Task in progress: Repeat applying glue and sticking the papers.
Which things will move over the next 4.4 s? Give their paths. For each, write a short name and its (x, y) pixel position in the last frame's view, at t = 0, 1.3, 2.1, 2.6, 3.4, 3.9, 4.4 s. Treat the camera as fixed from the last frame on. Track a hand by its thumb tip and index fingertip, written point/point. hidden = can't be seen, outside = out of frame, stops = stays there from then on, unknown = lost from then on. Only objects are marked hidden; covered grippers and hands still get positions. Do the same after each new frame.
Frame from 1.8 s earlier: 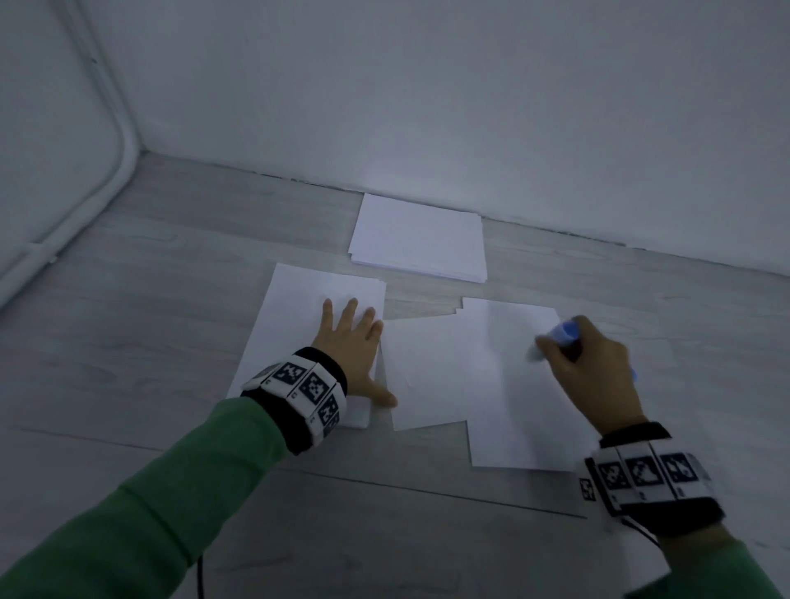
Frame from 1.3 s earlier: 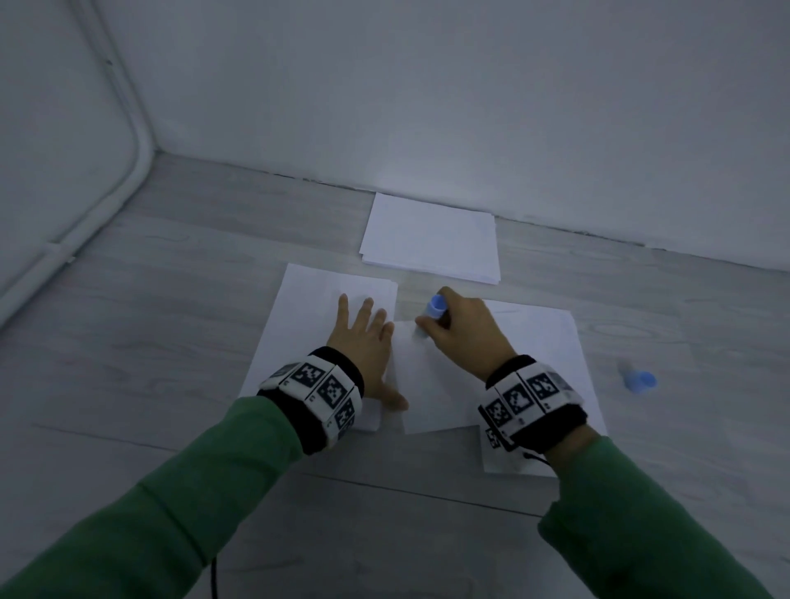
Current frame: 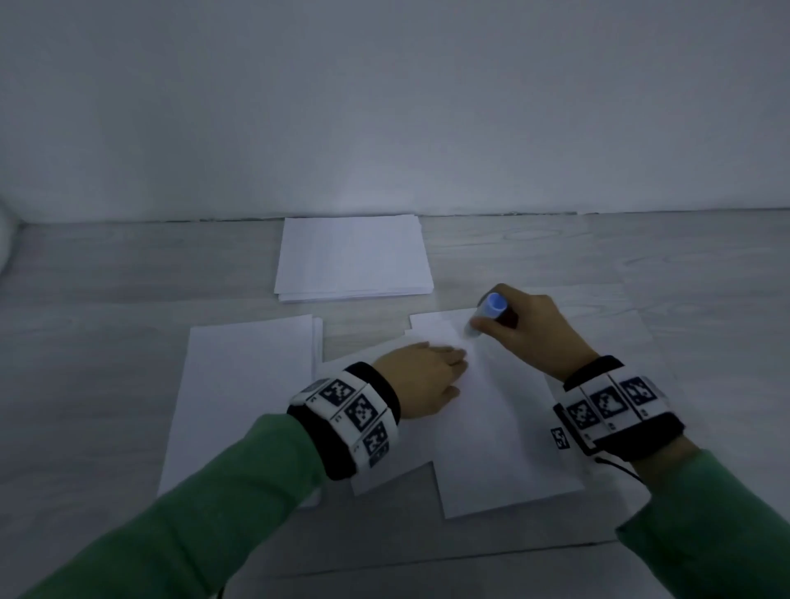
glue stick with blue base: (486, 310) (638, 397) (643, 409) stops
white paper sheet: (243, 395) (243, 395) (243, 395) (243, 395) (254, 391) (337, 315) (420, 360)
left hand: (458, 384)/(465, 355) (468, 395)/(463, 358) (342, 426)/(351, 375) (304, 505)/(314, 413) (273, 447)/(254, 457) (179, 217)/(191, 198) (338, 378)/(336, 383)
right hand: (474, 320)/(489, 317) (617, 409)/(635, 391) (526, 419)/(517, 395) (410, 414)/(391, 378) (409, 414)/(390, 375) (448, 327)/(439, 320) (499, 351)/(500, 353)

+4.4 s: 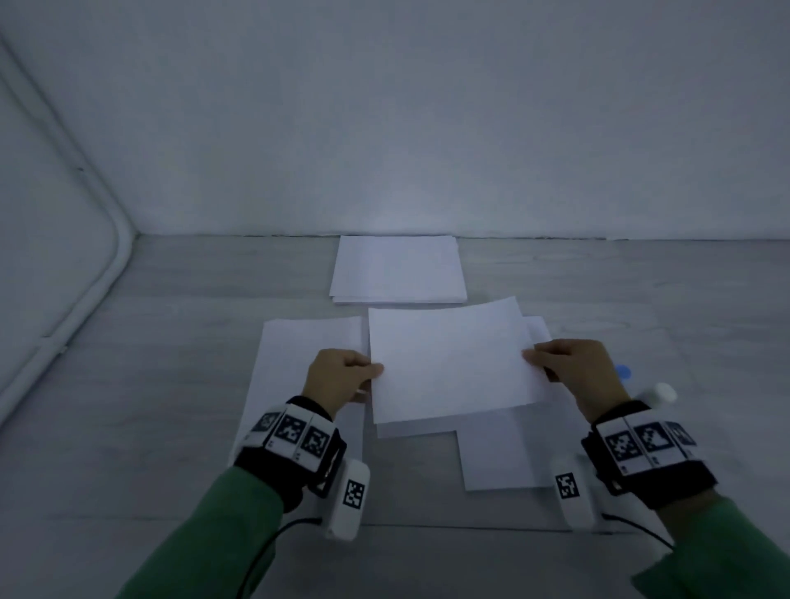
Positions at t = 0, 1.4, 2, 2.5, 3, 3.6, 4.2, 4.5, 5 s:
white paper sheet: (453, 361) (460, 379) (455, 382) (455, 382) (456, 364) (396, 255) (398, 270) stops
left hand: (382, 365)/(379, 369) (403, 368)/(383, 338) (437, 422)/(427, 352) (438, 424)/(427, 354) (445, 385)/(414, 324) (344, 248)/(338, 250) (355, 264)/(333, 241) (424, 343)/(419, 311) (444, 371)/(432, 335)
right hand: (525, 352)/(526, 353) (493, 372)/(509, 322) (457, 406)/(482, 334) (521, 357)/(530, 350) (518, 333)/(517, 335) (452, 255)/(451, 256) (444, 258)/(446, 249) (453, 342)/(459, 315) (469, 452)/(498, 380)

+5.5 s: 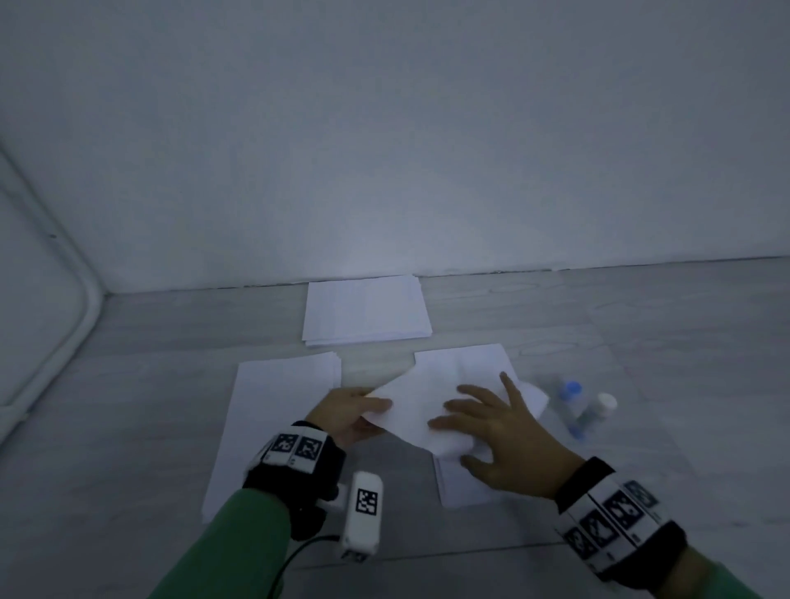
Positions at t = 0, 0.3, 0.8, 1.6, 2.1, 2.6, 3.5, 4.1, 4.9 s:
glue stick with blue base: (592, 414) (594, 414) (596, 414) (373, 372) (354, 376) (364, 406) (429, 433) (515, 404) (404, 359)
white paper sheet: (444, 408) (414, 405) (428, 413) (395, 432) stops
left hand: (392, 395)/(396, 395) (348, 412)/(355, 410) (373, 432)/(380, 441) (368, 471)/(345, 387) (371, 467)/(351, 381) (371, 474)/(351, 383) stops
right hand: (457, 455)/(428, 416) (535, 400)/(541, 356) (584, 424)/(597, 421) (366, 376)/(383, 374) (350, 384)/(362, 381) (355, 416)/(371, 411) (420, 444)/(432, 440) (509, 414)/(523, 416) (399, 367)/(415, 367)

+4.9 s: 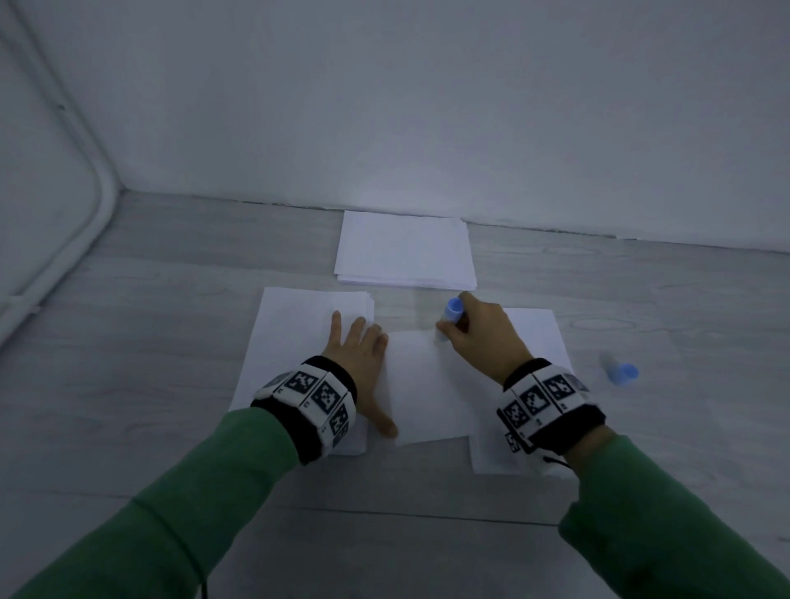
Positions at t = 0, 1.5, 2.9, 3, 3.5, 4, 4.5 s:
glue stick with blue base: (452, 312) (542, 329) (647, 390) (643, 390) (653, 390) stops
white paper sheet: (296, 343) (296, 343) (296, 343) (296, 343) (296, 343) (296, 343) (311, 357)
left hand: (398, 431)/(383, 327) (516, 389)/(513, 358) (514, 384)/(517, 354) (510, 380)/(511, 349) (398, 398)/(404, 357) (353, 450)/(360, 385) (343, 413)/(340, 411)
right hand: (442, 319)/(460, 322) (533, 335)/(547, 333) (628, 397)/(659, 387) (626, 397)/(653, 387) (541, 403)/(534, 390) (454, 402)/(427, 375) (453, 407)/(428, 373)

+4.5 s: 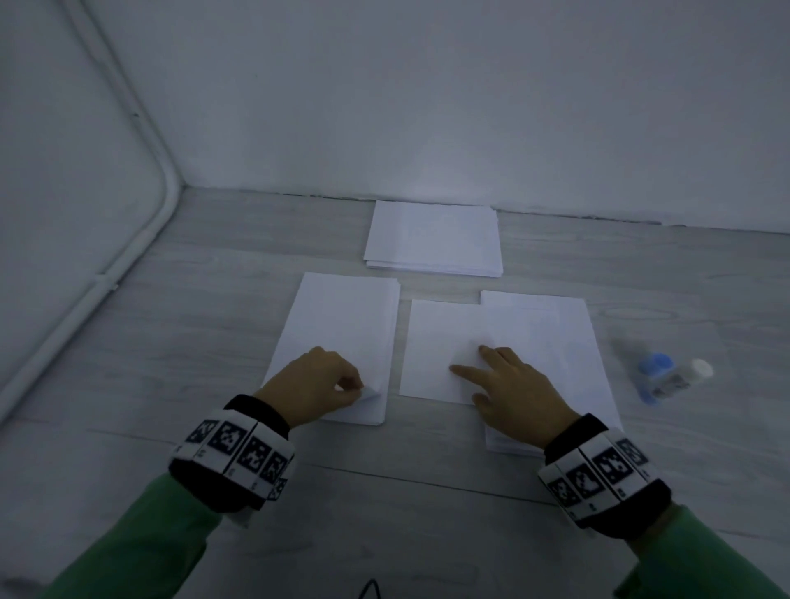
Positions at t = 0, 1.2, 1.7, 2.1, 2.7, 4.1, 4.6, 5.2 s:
white paper sheet: (339, 336) (482, 334) (481, 346) (483, 349) (482, 354) (484, 354) stops
left hand: (364, 385)/(362, 384) (409, 317)/(407, 317) (406, 322)/(399, 322) (407, 326)/(400, 325) (408, 331)/(402, 333) (457, 401)/(466, 317) stops
right hand: (470, 387)/(447, 354) (550, 344)/(553, 352) (555, 358)/(565, 367) (555, 360)/(566, 368) (553, 362)/(564, 370) (555, 339)/(579, 313) (544, 351)/(562, 342) (536, 349)/(560, 337)

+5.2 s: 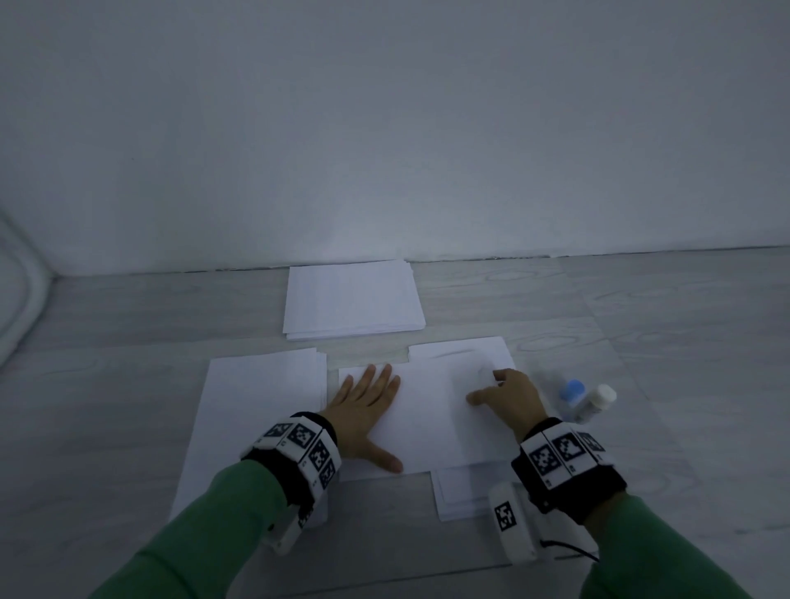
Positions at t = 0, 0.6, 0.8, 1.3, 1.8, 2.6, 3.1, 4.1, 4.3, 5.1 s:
white paper sheet: (426, 415) (426, 415) (430, 410) (422, 390) (406, 400) (364, 291) (355, 300) stops
white paper sheet: (469, 492) (469, 492) (469, 492) (469, 492) (469, 492) (469, 492) (469, 492) (469, 492) (469, 492) (420, 416)
left hand: (402, 471)/(398, 376) (402, 469)/(397, 374) (406, 423)/(391, 358) (355, 362)/(367, 366) (340, 375)/(345, 385) (307, 276)/(303, 281) (302, 293)/(286, 290) (383, 444)/(368, 389) (391, 412)/(376, 377) (344, 422)/(344, 417)
right hand: (469, 397)/(488, 378) (474, 364)/(498, 381) (475, 359)/(486, 384) (486, 360)/(475, 365) (470, 386)/(470, 386) (423, 285)/(419, 274) (404, 292)/(415, 271) (448, 479)/(467, 406) (452, 466)/(464, 404) (519, 421)/(488, 372)

